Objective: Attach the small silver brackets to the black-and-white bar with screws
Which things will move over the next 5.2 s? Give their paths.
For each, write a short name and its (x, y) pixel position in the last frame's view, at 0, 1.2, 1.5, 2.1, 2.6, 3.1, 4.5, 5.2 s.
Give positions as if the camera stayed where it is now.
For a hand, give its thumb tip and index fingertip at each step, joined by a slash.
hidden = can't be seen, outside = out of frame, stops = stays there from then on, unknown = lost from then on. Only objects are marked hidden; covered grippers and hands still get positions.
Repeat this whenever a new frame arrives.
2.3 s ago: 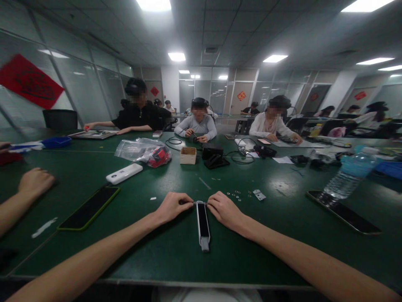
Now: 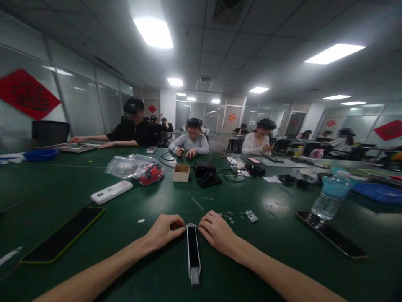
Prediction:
black-and-white bar: (193, 253) (194, 253) (194, 252) (193, 252) (193, 252) (193, 251) (182, 251) (175, 247)
right hand: (200, 228)/(198, 228) (236, 217)/(236, 220) (228, 214)/(228, 215) (204, 226)/(200, 225) (203, 229)/(200, 227) (203, 229)/(199, 226) (201, 232)/(199, 234) (199, 239)/(201, 238)

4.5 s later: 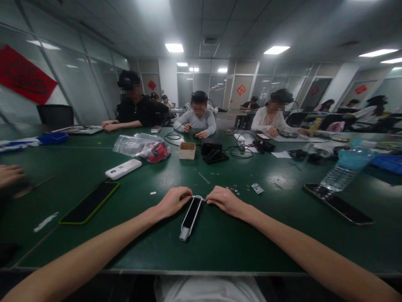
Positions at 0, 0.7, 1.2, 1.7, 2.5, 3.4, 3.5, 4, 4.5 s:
black-and-white bar: (191, 216) (184, 213) (184, 213) (184, 213) (184, 212) (191, 217) (191, 217) (193, 217) (194, 218)

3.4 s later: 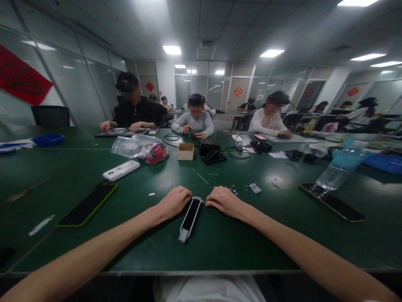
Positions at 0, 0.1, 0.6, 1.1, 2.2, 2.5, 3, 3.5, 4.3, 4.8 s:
black-and-white bar: (190, 218) (190, 218) (192, 219) (193, 220) (197, 221) (197, 221) (198, 221) (198, 222) (200, 221) (191, 219)

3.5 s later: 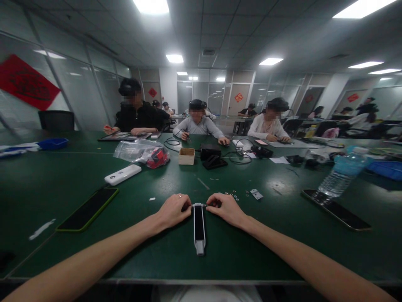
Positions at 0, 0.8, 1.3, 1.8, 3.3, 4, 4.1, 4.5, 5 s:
black-and-white bar: (199, 227) (200, 227) (191, 224) (182, 224) (193, 227) stops
left hand: (190, 207)/(189, 208) (191, 207)/(190, 207) (191, 203)/(193, 204) (199, 215)/(196, 207) (189, 207)/(192, 206) (192, 209)/(191, 207) stops
right hand: (207, 208)/(207, 205) (207, 208)/(206, 206) (206, 211)/(207, 210) (203, 219)/(202, 217) (205, 211)/(207, 209) stops

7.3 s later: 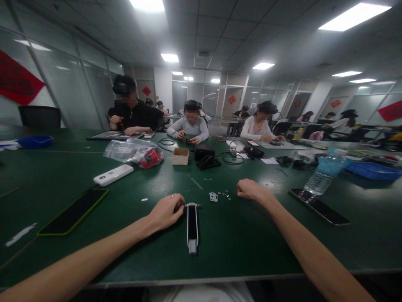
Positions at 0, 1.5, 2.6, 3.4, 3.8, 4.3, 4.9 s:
left hand: (183, 207)/(184, 205) (191, 214)/(195, 212) (181, 208)/(183, 206) stops
right hand: (241, 195)/(241, 196) (194, 212)/(195, 215) (202, 207)/(201, 207) stops

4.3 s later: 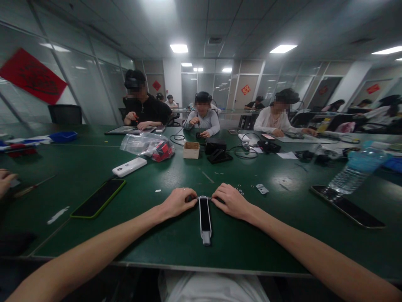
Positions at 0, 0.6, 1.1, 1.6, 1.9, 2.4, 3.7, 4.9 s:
left hand: (196, 201)/(197, 199) (196, 201)/(197, 199) (195, 201)/(197, 199) (194, 201)/(196, 198) (192, 200)/(196, 197) (190, 199)/(195, 196) (202, 208)/(203, 206) (191, 193)/(192, 192)
right hand: (213, 200)/(212, 200) (213, 200)/(212, 200) (221, 192)/(220, 191) (247, 181)/(244, 182) (244, 184)/(241, 183) (243, 187)/(243, 189) (210, 206)/(205, 206) (216, 192)/(213, 192)

